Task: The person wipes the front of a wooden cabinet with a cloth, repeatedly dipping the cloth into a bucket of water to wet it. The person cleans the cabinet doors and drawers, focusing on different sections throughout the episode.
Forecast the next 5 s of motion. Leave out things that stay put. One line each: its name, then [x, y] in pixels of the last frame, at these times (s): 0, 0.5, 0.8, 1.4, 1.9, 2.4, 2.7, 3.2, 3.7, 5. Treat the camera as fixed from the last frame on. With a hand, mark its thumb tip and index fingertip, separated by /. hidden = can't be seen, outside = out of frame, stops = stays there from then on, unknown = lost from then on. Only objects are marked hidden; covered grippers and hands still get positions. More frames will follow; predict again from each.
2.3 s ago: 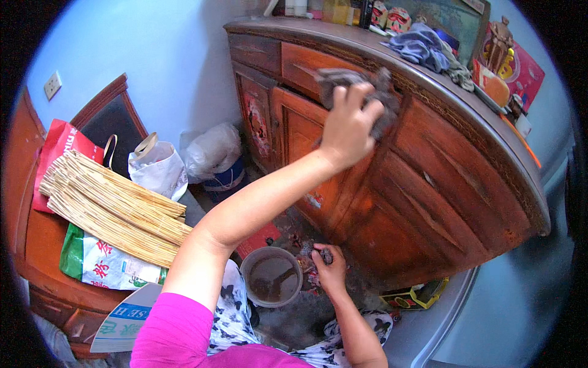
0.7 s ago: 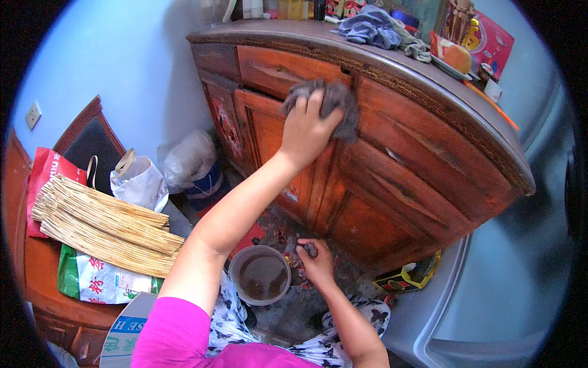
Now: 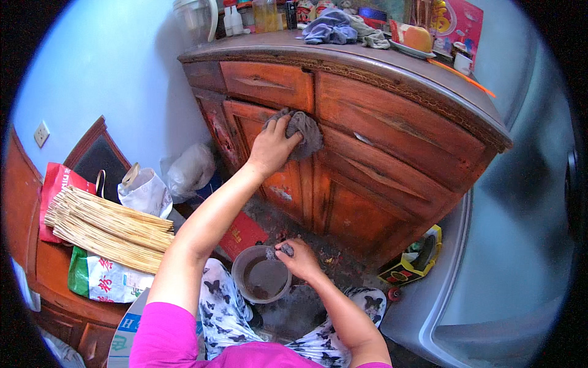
gray-brown cleaning cloth: [298, 132] [297, 99] [272, 130] [278, 114] [286, 79] [250, 84] [294, 93] [281, 85] [237, 102] [302, 123]
left hand: [287, 138]/[301, 128] [289, 121]/[296, 107] [262, 142]/[267, 128] [273, 130]/[275, 123] [291, 102]/[288, 85] [249, 94]/[242, 85] [292, 111]/[292, 103] [301, 92]/[288, 93] [246, 104]/[241, 103] [317, 135]/[311, 125]

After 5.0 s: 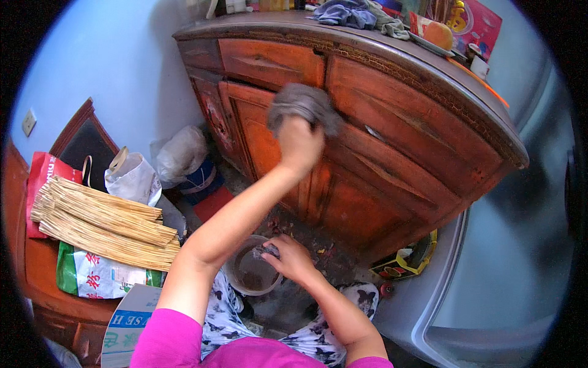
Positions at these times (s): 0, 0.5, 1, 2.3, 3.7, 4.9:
gray-brown cleaning cloth: [303, 109] [321, 109] [466, 183] [404, 119] [353, 142] [479, 194]
steel wool scrubber: [268, 250] [271, 254] hidden [283, 253] [266, 255] hidden
left hand: [319, 122]/[312, 112] [341, 117]/[339, 104] [471, 202]/[486, 190] [393, 129]/[400, 114] [343, 152]/[344, 149] [464, 222]/[477, 215]
right hand: [263, 257]/[267, 245] [271, 258]/[273, 248] [281, 253]/[286, 232] [282, 257]/[285, 247] [268, 258]/[271, 248] [274, 260]/[271, 237]

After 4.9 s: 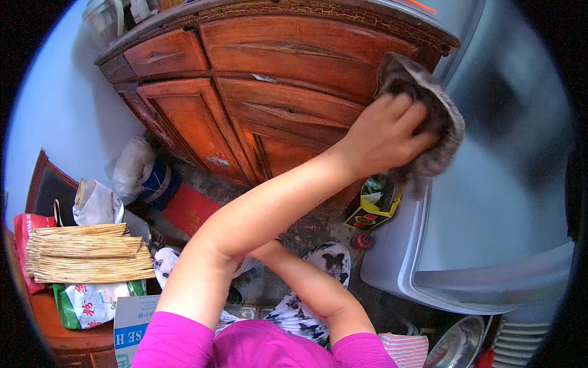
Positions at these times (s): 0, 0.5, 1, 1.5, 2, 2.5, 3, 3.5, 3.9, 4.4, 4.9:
gray-brown cleaning cloth: [423, 110] [266, 140] [220, 106] [370, 130] [312, 109] [150, 105] [212, 92] [128, 89] [159, 87] [130, 70] [177, 42]
steel wool scrubber: hidden [223, 233] [211, 240] [214, 241] [218, 242] [221, 243] [223, 248] [218, 247] stops
left hand: [413, 147]/[428, 135] [251, 148]/[257, 137] [220, 113]/[213, 96] [381, 173]/[391, 156] [297, 124]/[291, 103] [137, 90]/[140, 93] [215, 101]/[205, 79] [124, 90]/[119, 89] [169, 101]/[161, 89] [115, 65]/[116, 59] [196, 57]/[187, 40]
right hand: [219, 237]/[215, 215] [226, 239]/[225, 226] [215, 242]/[213, 230] [219, 245]/[212, 228] [223, 234]/[221, 216] [226, 246]/[224, 235] [227, 250]/[223, 241] [222, 250]/[220, 240] stops

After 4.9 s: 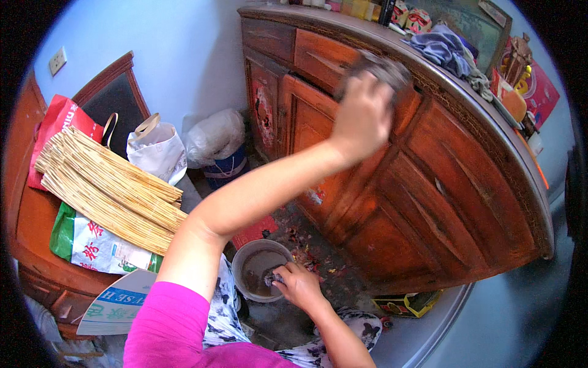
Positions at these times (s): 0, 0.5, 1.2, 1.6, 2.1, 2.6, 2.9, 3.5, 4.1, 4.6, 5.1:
gray-brown cleaning cloth: [377, 77] [282, 199] [278, 218] [272, 211] [271, 210] [274, 211] [271, 210] [270, 210] [270, 210] [272, 210] [266, 207]
steel wool scrubber: [274, 279] [303, 270] [370, 117] [302, 55] [303, 57] [314, 64] [326, 69] [332, 70] [342, 76] [333, 81] [329, 84]
left hand: [385, 108]/[389, 86] [257, 176]/[282, 171] [271, 202]/[277, 200] [267, 202]/[270, 195] [267, 202]/[270, 193] [267, 202]/[272, 198] [265, 202]/[269, 196] [265, 202]/[268, 195] [264, 200]/[269, 193] [265, 205]/[270, 195] [261, 201]/[265, 193]
right hand: [276, 283]/[279, 272] [293, 271]/[300, 257] [382, 114]/[369, 105] [312, 54]/[305, 48] [314, 50]/[303, 47] [319, 60]/[316, 56] [336, 70]/[327, 66] [341, 71]/[330, 65] [351, 81]/[344, 72] [344, 81]/[333, 75] [343, 83]/[329, 79]

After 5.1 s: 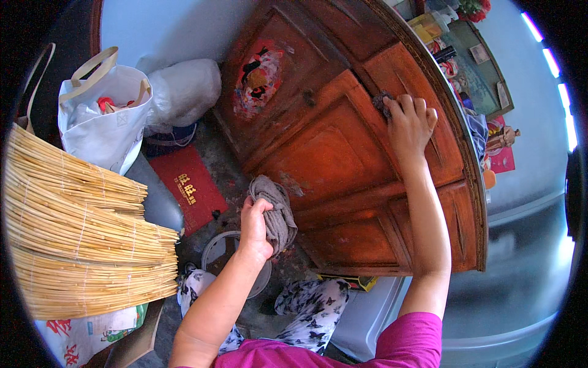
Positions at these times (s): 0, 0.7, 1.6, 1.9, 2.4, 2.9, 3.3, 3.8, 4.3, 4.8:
steel wool scrubber: [383, 103] [375, 88] [395, 48] [368, 73] [359, 67] [361, 64] [422, 106] [405, 82] [389, 53] [418, 90]
right hand: [397, 110]/[387, 99] [390, 89]/[383, 80] [407, 54]/[401, 45] [380, 69]/[375, 63] [370, 66]/[369, 63] [372, 60]/[370, 56] [434, 119]/[427, 104] [423, 93]/[411, 77] [403, 57]/[393, 46] [430, 94]/[423, 80]

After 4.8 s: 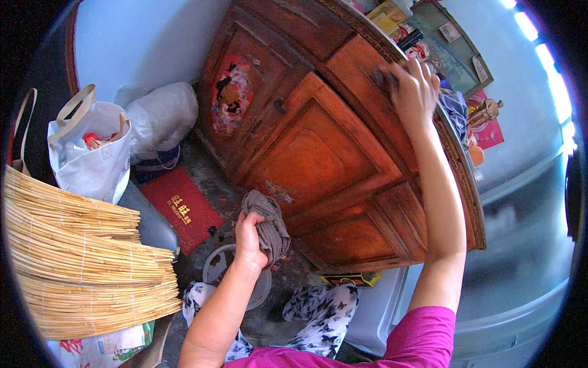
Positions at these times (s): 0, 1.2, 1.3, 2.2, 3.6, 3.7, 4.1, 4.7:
steel wool scrubber: [383, 78] [344, 40] [335, 54] [343, 33] [388, 83] [366, 59] [430, 156] [428, 148]
right hand: [397, 79]/[387, 67] [356, 47]/[353, 39] [346, 57]/[343, 52] [360, 37]/[356, 30] [400, 87]/[396, 74] [380, 62]/[377, 52] [436, 166]/[434, 157] [434, 158]/[435, 148]

